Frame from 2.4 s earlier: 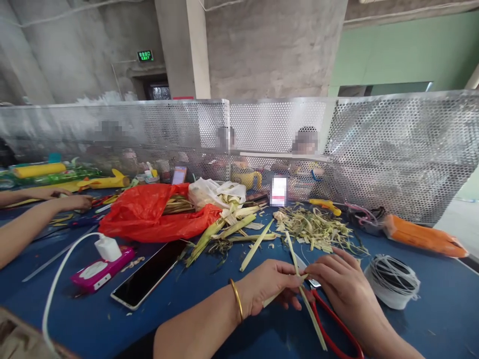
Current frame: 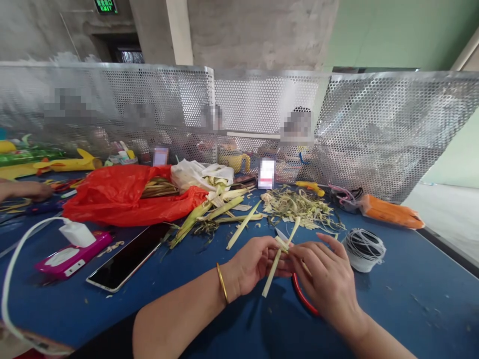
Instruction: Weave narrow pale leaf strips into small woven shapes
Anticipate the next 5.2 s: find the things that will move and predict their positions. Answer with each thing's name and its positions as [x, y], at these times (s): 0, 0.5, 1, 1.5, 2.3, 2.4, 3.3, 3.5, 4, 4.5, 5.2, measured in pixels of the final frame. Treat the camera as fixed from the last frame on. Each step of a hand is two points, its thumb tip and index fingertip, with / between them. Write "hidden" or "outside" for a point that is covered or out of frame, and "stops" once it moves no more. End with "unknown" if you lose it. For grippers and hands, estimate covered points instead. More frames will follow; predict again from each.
pale leaf strip weaving: [284, 247] [282, 247] [286, 252] [275, 243] [287, 254] [286, 249] [284, 251] [286, 251] [288, 256] [289, 266] [295, 272]
left hand: [285, 247]/[295, 252] [295, 252]/[297, 248] [296, 255]/[295, 250] [278, 240]/[275, 237] [294, 261]/[293, 255] [290, 254]/[290, 250] [287, 254]/[284, 249] [291, 255]/[288, 253] [289, 259]/[296, 262] [286, 268]/[291, 276] [304, 275]/[300, 287]
right hand: [296, 255]/[289, 257] [279, 275]/[271, 278] [289, 246]/[293, 256] [289, 260]/[272, 254] [292, 247]/[302, 267] [293, 246]/[296, 259] [290, 249]/[293, 259] [289, 250]/[292, 261] [286, 253]/[287, 255] [284, 253]/[287, 261] [296, 239]/[298, 251]

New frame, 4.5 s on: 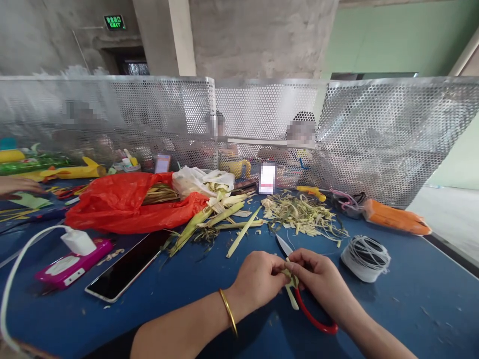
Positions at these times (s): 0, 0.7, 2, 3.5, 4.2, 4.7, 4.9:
pale leaf strip weaving: [290, 276] [297, 283] [280, 258] [277, 252] [289, 272] [291, 283] [293, 287]
left hand: [287, 278]/[292, 287] [305, 286]/[302, 299] [290, 258]/[289, 267] [288, 251]/[280, 254] [297, 270]/[294, 280] [308, 292]/[295, 297] [311, 300]/[302, 304]
right hand: [285, 263]/[288, 270] [296, 248]/[299, 260] [295, 268]/[287, 270] [289, 260]/[298, 283] [293, 252]/[297, 267] [289, 262]/[287, 272] [288, 265]/[288, 274]

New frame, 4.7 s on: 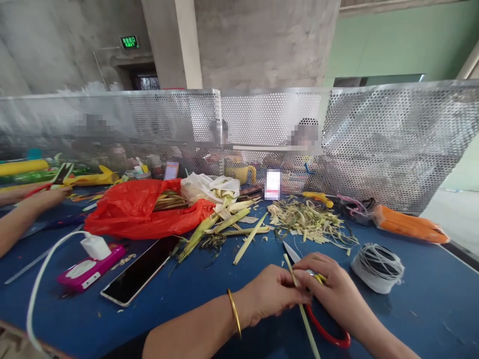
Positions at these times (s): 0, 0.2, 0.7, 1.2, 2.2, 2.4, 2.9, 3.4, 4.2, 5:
pale leaf strip weaving: [298, 290] [300, 294] [302, 292] [286, 264] [288, 269] [284, 260] [283, 260] [296, 282] [301, 295] [287, 264]
left hand: [315, 300]/[302, 305] [319, 308]/[310, 313] [317, 300]/[312, 316] [289, 250]/[295, 268] [302, 276]/[297, 270] [297, 264]/[295, 261] [293, 257]/[288, 263] [308, 280]/[303, 289] [318, 300]/[299, 316] [293, 255]/[296, 268]
right hand: [295, 269]/[294, 279] [294, 271]/[295, 281] [296, 269]/[302, 283] [300, 281]/[287, 282] [285, 305]/[282, 326] [288, 285]/[280, 270] [291, 276]/[299, 298] [302, 259]/[304, 272] [296, 268]/[305, 286] [306, 254]/[304, 256]

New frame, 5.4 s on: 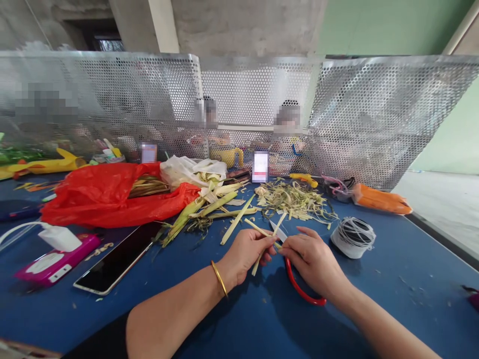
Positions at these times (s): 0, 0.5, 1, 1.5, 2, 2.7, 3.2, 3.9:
pale leaf strip weaving: [272, 240] [274, 239] [271, 239] [286, 272] [278, 249] [278, 243] [276, 242] [280, 245]
left hand: [281, 237]/[278, 243] [283, 244]/[280, 234] [278, 235]/[278, 236] [299, 263]/[281, 284] [280, 244]/[282, 256] [283, 243]/[287, 247] [285, 245]/[288, 242] [286, 249]/[288, 246]
right hand: [281, 246]/[284, 259] [276, 260]/[272, 267] [281, 243]/[284, 253] [283, 243]/[284, 248] [288, 244]/[284, 246] [287, 244]/[285, 248] [278, 256]/[274, 263] [281, 244]/[288, 254]

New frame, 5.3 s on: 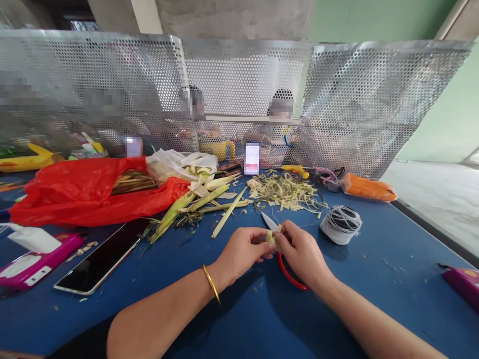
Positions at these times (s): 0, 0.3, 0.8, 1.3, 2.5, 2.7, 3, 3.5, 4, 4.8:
pale leaf strip weaving: [271, 238] [273, 237] [268, 227] [266, 230] [270, 234] [270, 235] [268, 237] [271, 239] [272, 246] [280, 259]
left hand: [281, 245]/[281, 240] [277, 239]/[271, 234] [267, 232]/[262, 225] [265, 232]/[260, 225] [268, 240]/[265, 232] [267, 242]/[265, 234] [271, 241]/[267, 236] [272, 244]/[270, 235] [279, 248]/[277, 246] [285, 266]/[283, 273]
right hand: [277, 233]/[282, 243] [274, 231]/[282, 244] [271, 232]/[274, 227] [273, 230]/[275, 227] [274, 228]/[274, 232] [273, 230]/[274, 235] [272, 233]/[274, 241] [271, 236]/[274, 237] [266, 237]/[272, 239] [273, 230]/[279, 240]

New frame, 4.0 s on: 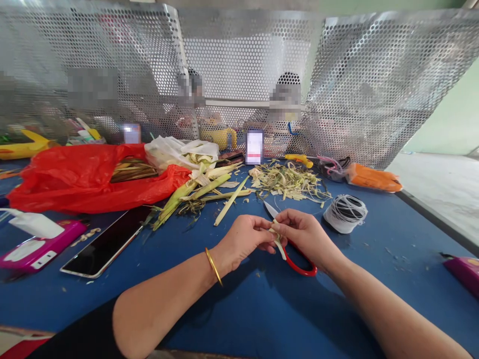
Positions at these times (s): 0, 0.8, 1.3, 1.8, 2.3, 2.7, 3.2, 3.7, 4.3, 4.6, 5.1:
pale leaf strip weaving: [276, 233] [284, 246] [284, 248] [275, 230] [265, 216] [269, 218] [268, 222] [267, 215] [277, 236] [280, 243] [274, 227]
left hand: [283, 236]/[282, 234] [290, 253]/[287, 260] [295, 251]/[287, 261] [287, 234]/[278, 246] [273, 215]/[273, 220] [280, 230]/[278, 228] [275, 219]/[275, 219] [279, 215]/[272, 219] [291, 229]/[279, 242] [296, 242]/[284, 253] [280, 217]/[277, 234]
right hand: [270, 225]/[276, 227] [277, 218]/[283, 228] [277, 216]/[282, 226] [282, 216]/[288, 228] [280, 234]/[267, 232] [274, 239]/[268, 236] [273, 249]/[266, 252] [272, 227]/[279, 238] [280, 217]/[280, 223] [277, 220]/[285, 233] [287, 206]/[281, 213]

